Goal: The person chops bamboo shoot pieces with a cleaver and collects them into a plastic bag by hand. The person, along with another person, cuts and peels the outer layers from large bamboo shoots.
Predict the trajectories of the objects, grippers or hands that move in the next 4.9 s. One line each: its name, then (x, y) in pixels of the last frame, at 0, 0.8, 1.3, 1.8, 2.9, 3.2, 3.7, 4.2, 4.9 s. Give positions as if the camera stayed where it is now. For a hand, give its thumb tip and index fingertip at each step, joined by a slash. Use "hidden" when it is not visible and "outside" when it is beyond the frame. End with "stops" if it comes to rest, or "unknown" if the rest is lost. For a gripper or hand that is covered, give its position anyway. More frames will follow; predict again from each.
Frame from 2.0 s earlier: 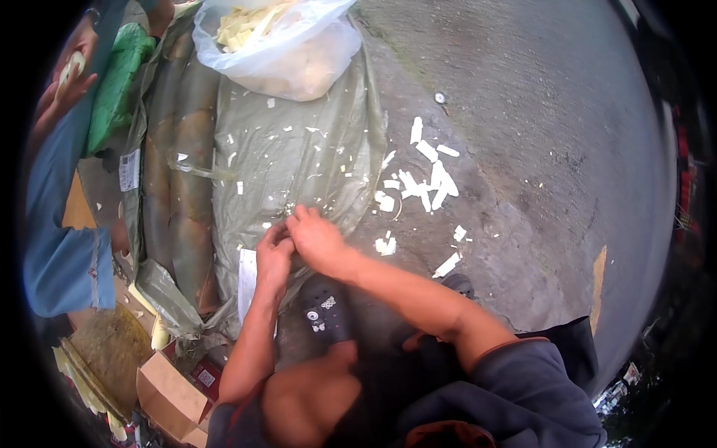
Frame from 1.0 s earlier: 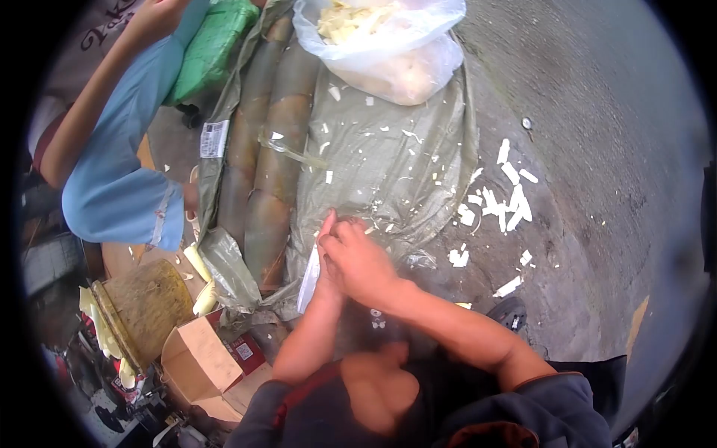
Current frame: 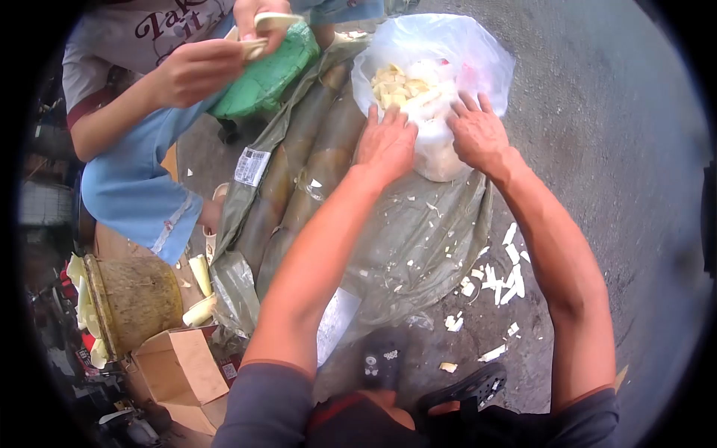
large bamboo shoot: (323, 168) (320, 183) (329, 211) (324, 213) (372, 307) (456, 303) (450, 284) (428, 274) (424, 275)
left hand: (410, 149)/(414, 132) (306, 266)/(274, 230) (324, 278)/(287, 244) (318, 287)/(282, 243) (288, 426)/(253, 394) (344, 374)/(337, 328) (382, 305)/(399, 270) (337, 325)/(329, 299) (357, 299)/(356, 268)
right hand: (461, 139)/(450, 124) (480, 197)/(475, 168) (427, 255)/(423, 227) (379, 243)/(383, 222) (415, 342)/(375, 304) (540, 301)/(517, 256) (432, 279)/(456, 244) (414, 281)/(419, 259) (426, 275)/(430, 264)

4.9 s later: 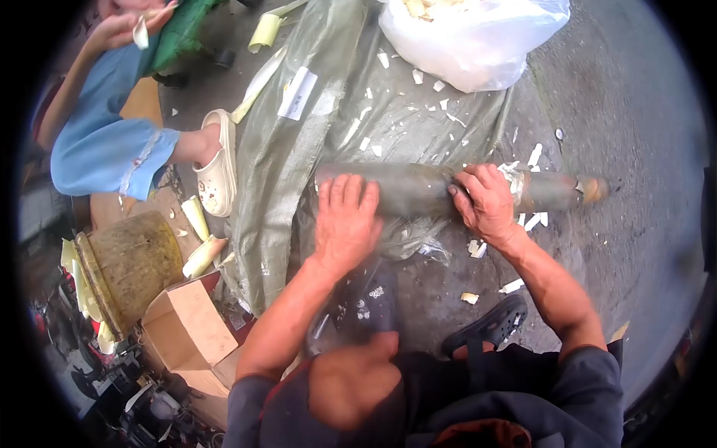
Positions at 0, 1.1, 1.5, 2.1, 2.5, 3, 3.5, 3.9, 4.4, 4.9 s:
large bamboo shoot: (454, 190) (454, 195) (453, 190) (449, 167) (450, 193) (455, 193) (450, 195) (452, 193) (455, 191) (473, 198)
dark bamboo husk piece: hidden hidden (360, 202) (271, 296) (123, 446) (113, 420) hidden (84, 331) (89, 306) (85, 326)
left hand: (374, 221)/(373, 183) (419, 207)/(427, 183) (419, 241)/(420, 233) (312, 282)/(285, 286) unknown
right hand: (455, 191)/(460, 178) (462, 212)/(466, 182) (477, 216)/(461, 160) (474, 197)/(450, 143) (483, 210)/(454, 162) (483, 214)/(458, 167) (485, 216)/(458, 169) (480, 213)/(456, 164) (475, 221)/(454, 165) (476, 227)/(456, 180)

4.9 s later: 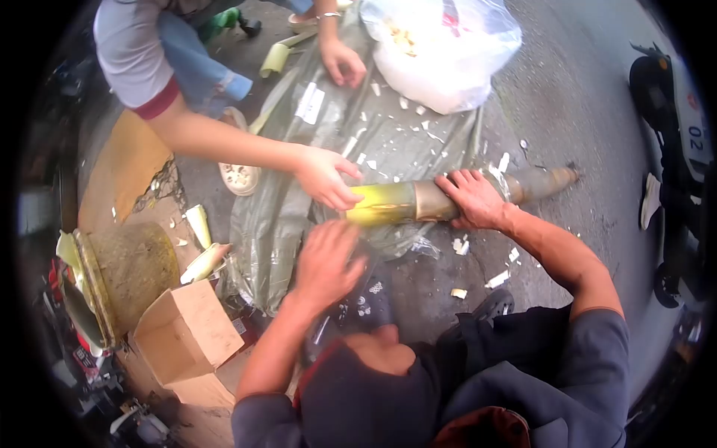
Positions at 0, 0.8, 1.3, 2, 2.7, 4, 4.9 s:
large bamboo shoot: (454, 196) (454, 206) (449, 204) (461, 181) (459, 172) (455, 170) (465, 169)
left hand: (353, 259)/(348, 226) (382, 239)/(387, 204) (409, 222)/(414, 199) (415, 183)/(399, 178) (406, 161)/(396, 163) (393, 167)/(386, 165) (428, 177)/(429, 172)
right hand: (458, 221)/(439, 181) (496, 224)/(483, 178) (487, 216)/(474, 176) (482, 173)/(478, 155) (477, 150)/(479, 153) stops

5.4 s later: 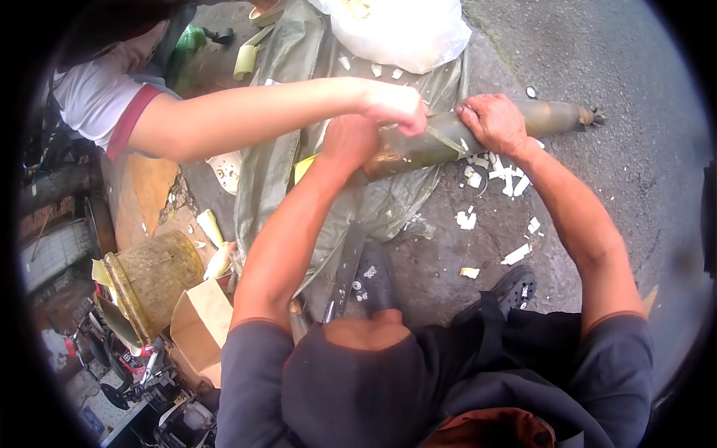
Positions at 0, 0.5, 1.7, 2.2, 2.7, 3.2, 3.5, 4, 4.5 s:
large bamboo shoot: (446, 137) (441, 133) (336, 145) (361, 150) (366, 153) (371, 155) (372, 147) (365, 139) (365, 146)
left hand: (370, 131)/(369, 129) (377, 134)/(368, 124) (316, 204)/(291, 152) (323, 197)/(313, 177) (332, 192)/(325, 183) (328, 188)/(326, 181) (328, 196)/(323, 187) (319, 182)/(314, 180) (331, 183)/(325, 180)
right hand: (460, 110)/(466, 111) (413, 141)/(411, 123) (376, 145)/(386, 134) (345, 164)/(344, 168) (351, 206)/(352, 195) (354, 177)/(347, 168) (348, 171)/(344, 165) (334, 165)/(331, 154) (344, 174)/(334, 159)

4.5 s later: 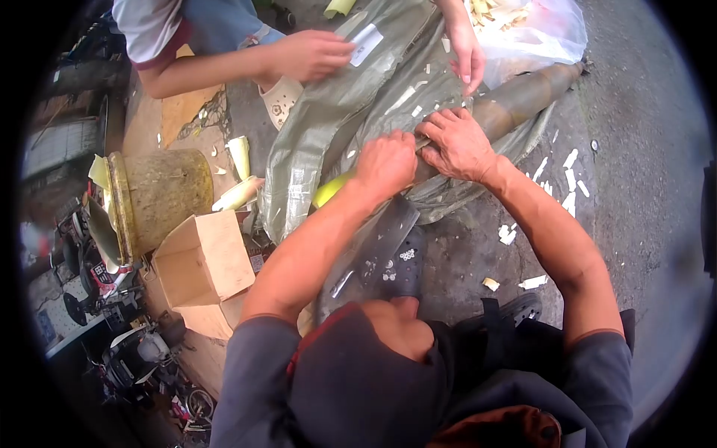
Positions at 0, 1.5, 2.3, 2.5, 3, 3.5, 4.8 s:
large bamboo shoot: (457, 132) (451, 143) (478, 164) (486, 156) (505, 163) (520, 174) (500, 176)
steel cleaver: (381, 237) (376, 247) (354, 232) (336, 263) (407, 190) (403, 180) (405, 190)
left hand: (408, 154)/(402, 148) (356, 282)/(347, 268) (346, 274)/(339, 266) (340, 294)/(335, 286) (392, 244)/(387, 240) (397, 238)/(393, 235) (390, 242)/(389, 231)
right hand: (427, 150)/(423, 132) (450, 173)/(425, 130) (480, 184)/(473, 137) (483, 177)/(477, 129) (483, 178)/(490, 133) (475, 180)/(489, 133) (473, 193)/(490, 147)

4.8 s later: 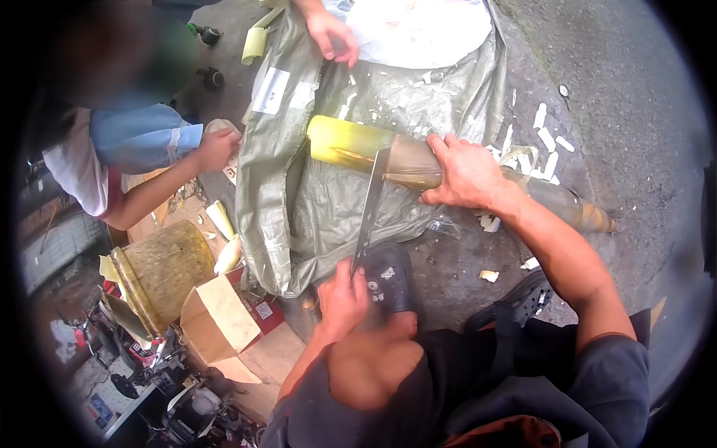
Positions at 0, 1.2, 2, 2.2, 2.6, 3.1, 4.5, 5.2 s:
large bamboo shoot: (454, 170) (454, 183) (455, 212) (454, 213) (448, 222) (440, 238) (450, 148) (446, 219)
large bamboo shoot: hidden (302, 132) (302, 132) (302, 132) (302, 132) (302, 132) (302, 132) (251, 152)
steel cleaver: (370, 209) (396, 140) (379, 187) (371, 222) (376, 191) (373, 185) (344, 254) (327, 261)
left hand: (358, 271)/(354, 261) (375, 222)/(362, 210) (365, 255)/(353, 244) (361, 284)/(349, 275) (371, 258)/(360, 251) (365, 259)/(352, 250) (347, 301)/(331, 290) (289, 222)/(251, 195)
right hand: (429, 198)/(434, 142) (429, 207)/(439, 157) (428, 236)/(435, 184) (427, 239)/(434, 190) (431, 249)/(440, 193) (426, 263)/(431, 212) (454, 190)/(457, 120) (390, 212)/(376, 168)

